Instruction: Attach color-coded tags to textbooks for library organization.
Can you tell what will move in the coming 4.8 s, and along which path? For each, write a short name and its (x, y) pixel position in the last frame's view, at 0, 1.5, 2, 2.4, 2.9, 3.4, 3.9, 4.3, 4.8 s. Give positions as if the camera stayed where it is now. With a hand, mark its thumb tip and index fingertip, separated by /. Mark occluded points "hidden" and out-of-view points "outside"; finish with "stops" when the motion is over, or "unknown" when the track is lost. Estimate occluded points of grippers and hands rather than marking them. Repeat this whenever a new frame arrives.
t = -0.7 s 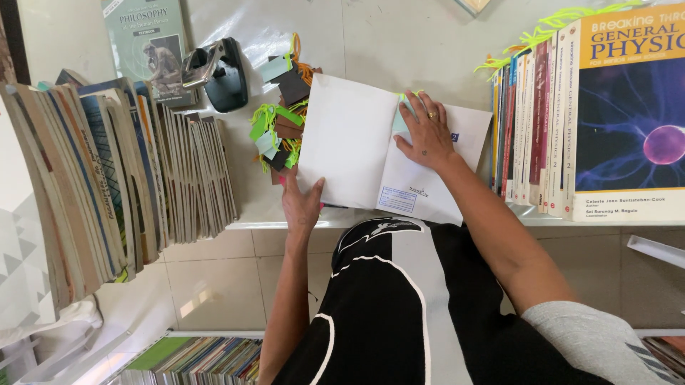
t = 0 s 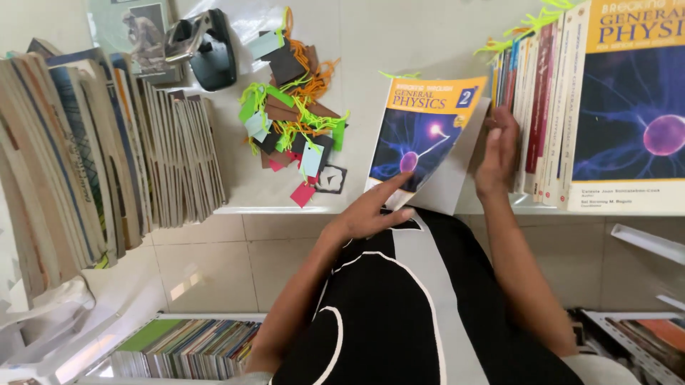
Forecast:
orange and blue General Physics 2 textbook: (423, 141) (402, 153) (593, 112) (651, 100) (664, 82) (658, 85) (666, 88) (673, 114) (673, 114)
left hand: (410, 214)/(409, 173) (373, 187)/(362, 149) (500, 200)/(487, 142) (581, 180)/(525, 102) (598, 157)/(547, 85) (593, 160)/(551, 81) (596, 142)/(554, 73) (552, 131)/(543, 78) (438, 158)/(440, 140)
right hand: (489, 130)/(497, 108) (437, 185)/(443, 161) (663, 193)/outside outside outside outside outside outside (457, 169)/(450, 159)

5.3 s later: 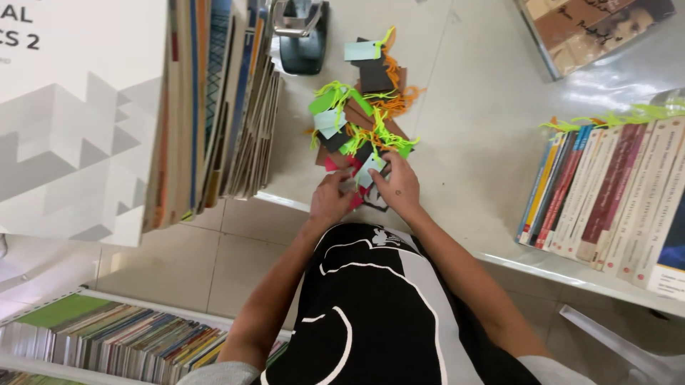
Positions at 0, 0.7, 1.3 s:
light blue tag with neon yarn: (370, 170) (356, 164) (285, 181)
left hand: (354, 189)/(348, 172) (361, 183)/(356, 180) (308, 215)/(299, 207)
right hand: (371, 173)/(382, 162) (369, 178)/(386, 155) (356, 206)/(329, 181)

